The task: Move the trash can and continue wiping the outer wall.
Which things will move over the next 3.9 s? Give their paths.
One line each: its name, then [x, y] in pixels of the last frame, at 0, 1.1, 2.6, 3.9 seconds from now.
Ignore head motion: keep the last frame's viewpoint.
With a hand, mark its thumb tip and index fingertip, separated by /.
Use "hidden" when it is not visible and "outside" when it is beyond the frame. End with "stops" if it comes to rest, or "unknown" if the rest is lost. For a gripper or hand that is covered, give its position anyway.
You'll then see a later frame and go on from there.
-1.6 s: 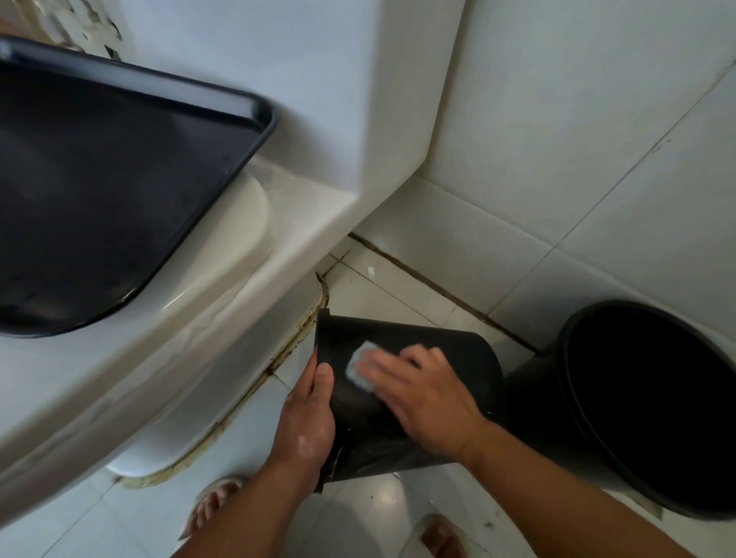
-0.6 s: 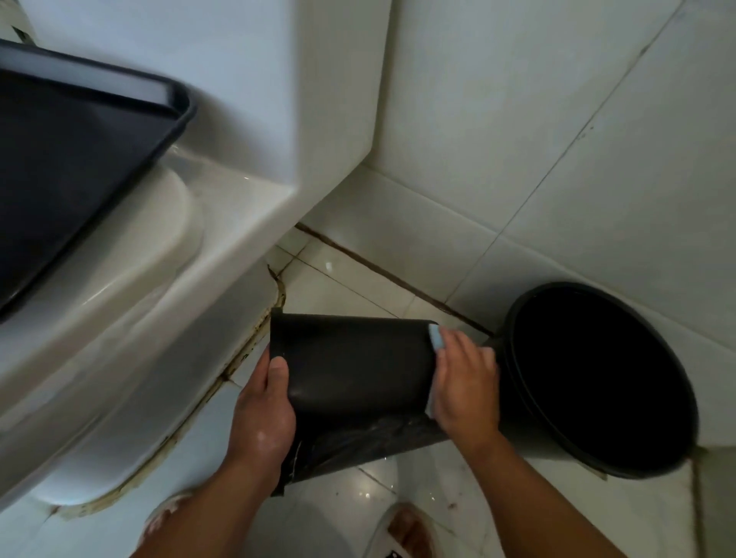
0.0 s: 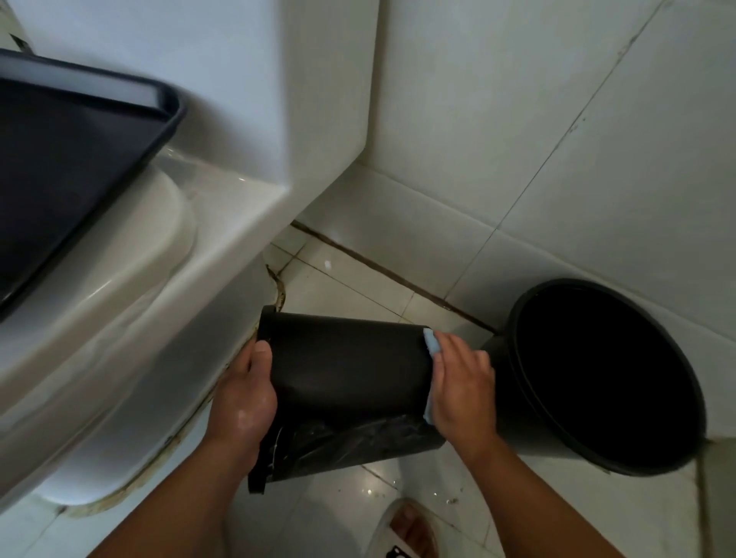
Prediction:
light blue cloth: [431, 366] [360, 334] [395, 357] [440, 370]
left hand: [255, 338]/[263, 329] [273, 352]/[294, 350] [280, 341]/[294, 342] [278, 335]/[294, 337]
right hand: [436, 357]/[435, 333] [361, 344]/[365, 318] [397, 361]/[388, 330] [440, 371]/[448, 342]

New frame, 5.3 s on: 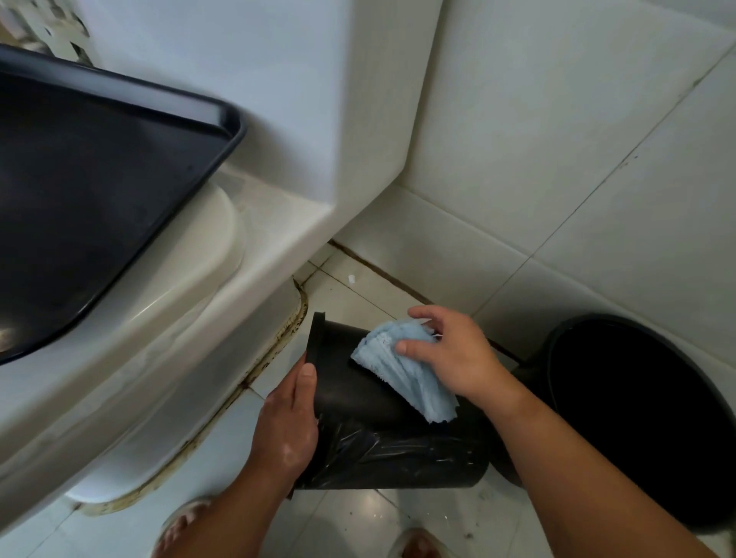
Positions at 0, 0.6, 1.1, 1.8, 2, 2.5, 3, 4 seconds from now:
black trash can with deer logo: [397, 411] [392, 413] [390, 418] [391, 425] [391, 419] [392, 415] [392, 402] [392, 403]
light blue cloth: [404, 368] [385, 391] [365, 400] [348, 386] [344, 409] [343, 415] [337, 388] [342, 374]
left hand: [302, 361]/[327, 374] [302, 368]/[326, 389] [305, 364]/[332, 384] [305, 378]/[333, 385] [302, 368]/[328, 376] [303, 358]/[322, 366] [308, 366]/[338, 376] [305, 364]/[335, 380]
right hand: [396, 344]/[404, 310] [377, 380]/[368, 340] [317, 432]/[320, 377] [341, 351]/[336, 331] [324, 411]/[318, 377] [330, 440]/[314, 416] [328, 413]/[311, 385] [332, 396]/[331, 357]

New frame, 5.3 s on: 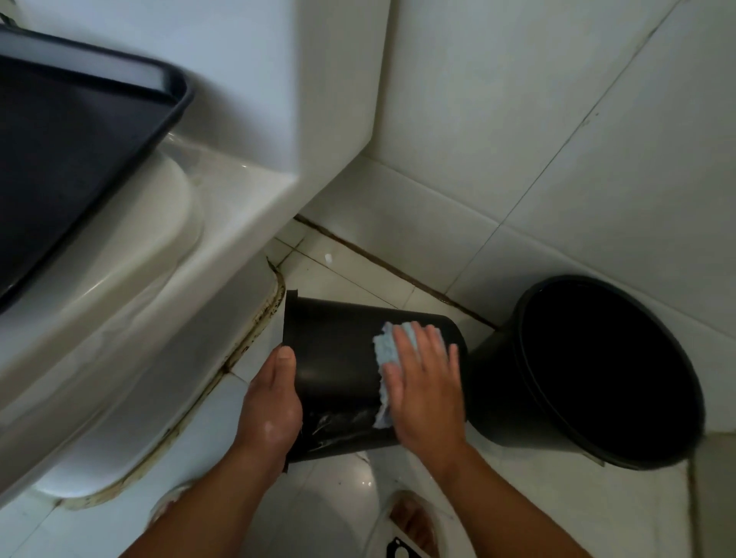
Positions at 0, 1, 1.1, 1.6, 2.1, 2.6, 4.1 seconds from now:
light blue cloth: [396, 365] [348, 370] [402, 354] [370, 334] [343, 343] [325, 367] [375, 383]
left hand: [286, 344]/[310, 361] [286, 331]/[305, 341] [288, 328]/[307, 339] [287, 344]/[306, 339] [288, 332]/[307, 338] [289, 332]/[309, 338] [291, 335]/[309, 351]
right hand: [389, 365]/[400, 329] [343, 377]/[345, 332] [403, 343]/[406, 314] [366, 321]/[368, 296] [337, 334]/[322, 303] [319, 389]/[296, 348] [370, 387]/[376, 347]

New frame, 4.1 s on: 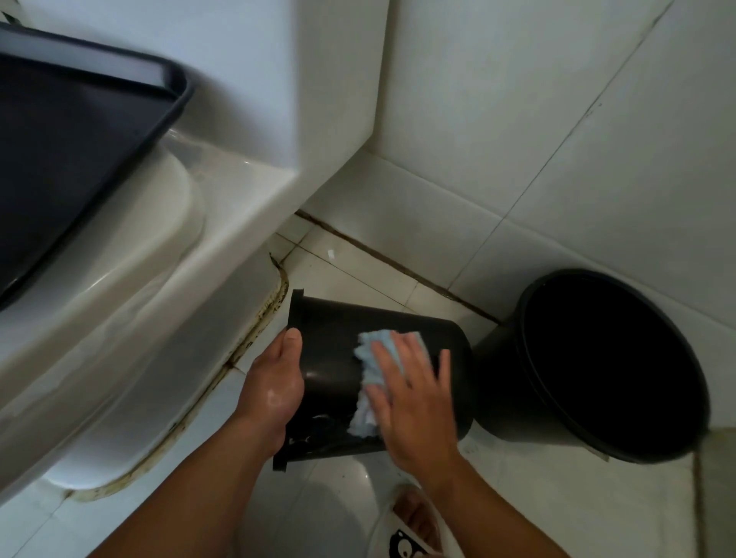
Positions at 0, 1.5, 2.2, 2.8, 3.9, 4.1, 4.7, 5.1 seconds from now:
light blue cloth: [377, 377] [410, 346] [357, 337] [309, 364] [317, 396] [318, 371] [364, 344] [390, 350]
left hand: [293, 330]/[312, 345] [275, 336]/[288, 328] [277, 323]/[291, 323] [276, 321]/[289, 318] [280, 315]/[289, 318] [281, 320]/[283, 317] [280, 314]/[286, 319] [282, 323]/[296, 328]
right hand: [372, 382]/[378, 341] [414, 334]/[418, 313] [356, 326]/[356, 302] [305, 374]/[290, 338] [318, 437]/[292, 412] [318, 373]/[309, 353] [364, 341]/[365, 306] [392, 345]/[391, 314]

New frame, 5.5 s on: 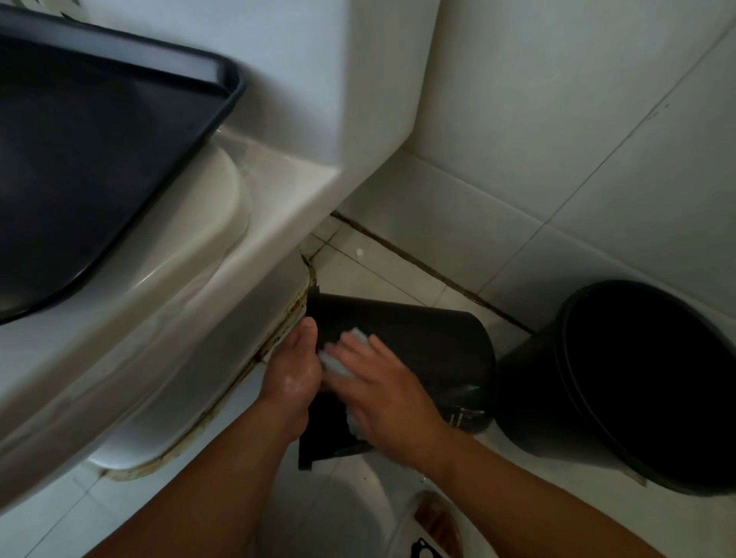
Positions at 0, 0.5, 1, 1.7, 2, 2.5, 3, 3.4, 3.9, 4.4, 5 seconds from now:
light blue cloth: [345, 372] [438, 319] [455, 354] [461, 354] [411, 372] [409, 329] [448, 341] [453, 361] [472, 368] [355, 382] [352, 396]
left hand: [310, 320]/[322, 320] [319, 338]/[333, 332] [314, 322]/[325, 321] [313, 319]/[318, 311] [314, 313]/[318, 313] [308, 329]/[318, 314] [316, 326]/[324, 322] [316, 323]/[316, 321] [315, 321]/[314, 317] [313, 317]/[313, 311] [313, 321]/[308, 314]
right hand: [341, 398]/[318, 366] [423, 330]/[427, 306] [460, 344]/[462, 324] [431, 373]/[455, 338] [403, 387]/[407, 340] [404, 335]/[412, 304] [457, 329]/[460, 315] [458, 360]/[461, 333] [477, 368]/[484, 339] [360, 412]/[334, 372] [363, 425]/[333, 401]

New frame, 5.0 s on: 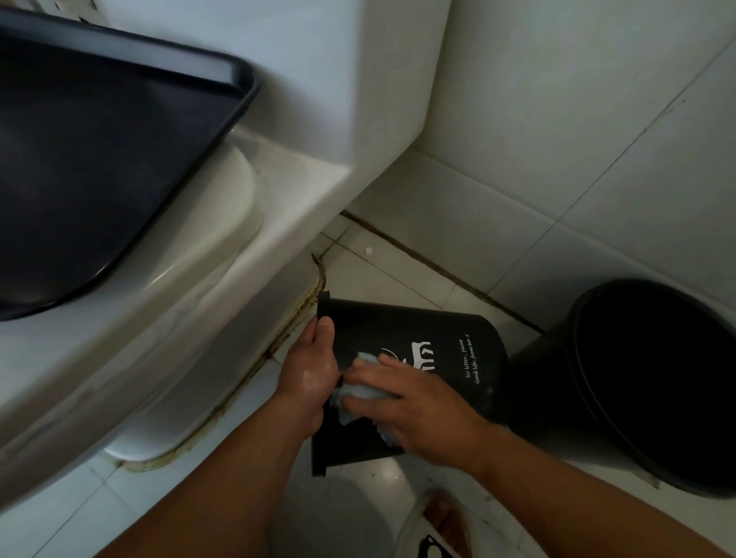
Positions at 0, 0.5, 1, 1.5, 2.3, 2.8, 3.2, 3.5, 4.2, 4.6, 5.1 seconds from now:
light blue cloth: [361, 392] [404, 391] [430, 311] [432, 365] [374, 384] [367, 396] [460, 351] [427, 334] [363, 359] [438, 335] [479, 367]
left hand: [324, 318]/[318, 311] [324, 308]/[335, 309] [326, 332]/[336, 324] [313, 322]/[325, 322] [311, 320]/[328, 322] [312, 319]/[323, 316] [317, 309]/[331, 301] [323, 332]/[322, 317] [324, 321]/[330, 317] [332, 326]/[336, 317] [329, 329]/[339, 320]
right hand: [372, 422]/[343, 397] [413, 409]/[392, 375] [434, 314]/[437, 289] [443, 357]/[445, 326] [362, 405]/[360, 356] [359, 424]/[356, 375] [475, 345]/[478, 321] [433, 334]/[434, 301] [361, 374]/[355, 326] [432, 354]/[439, 323] [493, 370]/[502, 343]

